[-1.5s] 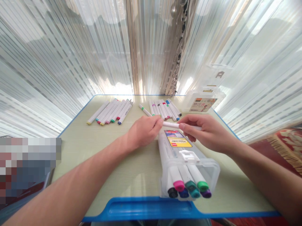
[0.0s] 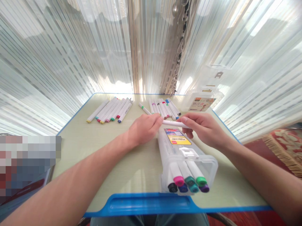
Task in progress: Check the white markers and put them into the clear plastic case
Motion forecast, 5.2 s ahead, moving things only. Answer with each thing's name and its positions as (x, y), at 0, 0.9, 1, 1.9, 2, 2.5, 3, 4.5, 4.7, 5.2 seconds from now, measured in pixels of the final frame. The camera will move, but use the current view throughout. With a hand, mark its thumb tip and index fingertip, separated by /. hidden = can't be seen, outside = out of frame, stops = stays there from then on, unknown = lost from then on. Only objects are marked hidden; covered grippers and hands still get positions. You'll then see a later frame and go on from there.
white marker with orange ends: (170, 123) (171, 123) (171, 123) (173, 124) (173, 123) (174, 123) (173, 115) (172, 111) stops
left hand: (162, 119)/(157, 128) (163, 119)/(157, 128) (162, 119)/(157, 128) (165, 119)/(157, 127) (164, 119)/(157, 127) (165, 119)/(158, 128) (159, 112)/(156, 122) (154, 109)/(150, 122) (153, 108)/(149, 122) (150, 106)/(150, 120)
right hand: (179, 119)/(180, 128) (179, 119)/(179, 128) (180, 118)/(180, 128) (181, 117)/(181, 127) (181, 117)/(181, 127) (183, 116)/(183, 127) (189, 109)/(190, 120) (191, 110)/(188, 110) (190, 110)/(187, 110) (193, 106)/(187, 112)

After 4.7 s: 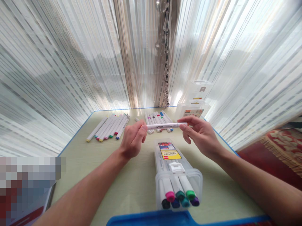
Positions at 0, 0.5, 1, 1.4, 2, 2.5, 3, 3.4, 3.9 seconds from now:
left hand: (147, 126)/(145, 138) (144, 125)/(145, 136) (143, 122)/(144, 136) (148, 124)/(144, 139) (148, 123)/(146, 135) (151, 125)/(147, 135) (155, 127)/(149, 134) (148, 123)/(148, 132) (151, 125)/(150, 138)
right hand: (179, 125)/(178, 124) (182, 121)/(178, 126) (186, 118)/(178, 122) (184, 120)/(180, 124) (181, 123)/(178, 125) (181, 123)/(180, 125) (176, 126)/(177, 129) (183, 120)/(178, 123) (182, 123)/(176, 124)

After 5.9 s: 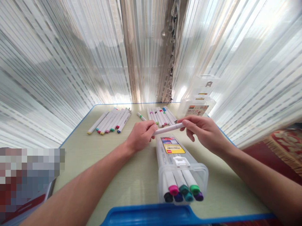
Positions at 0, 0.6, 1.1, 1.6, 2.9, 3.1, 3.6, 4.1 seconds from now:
left hand: (157, 126)/(154, 136) (157, 126)/(154, 137) (157, 126)/(155, 137) (158, 126)/(155, 137) (164, 131)/(157, 139) stops
right hand: (182, 121)/(177, 124) (181, 123)/(177, 127) (180, 125)/(179, 131) (179, 130)/(176, 132) (180, 128)/(176, 129) stops

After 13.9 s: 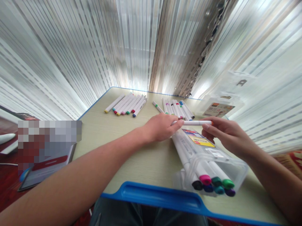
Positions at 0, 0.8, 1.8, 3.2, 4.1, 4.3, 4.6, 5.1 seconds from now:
left hand: (184, 123)/(176, 130) (184, 122)/(176, 130) (184, 123)/(175, 130) (184, 122)/(175, 130) (185, 123)/(175, 130) (182, 120)/(175, 129) (176, 111)/(170, 122) (176, 109)/(174, 119)
right hand: (202, 126)/(198, 127) (201, 126)/(198, 128) (202, 126)/(198, 128) (202, 132)/(198, 130) (204, 125)/(199, 128) (206, 124)/(201, 127) (209, 119)/(205, 130) (209, 118)/(209, 133)

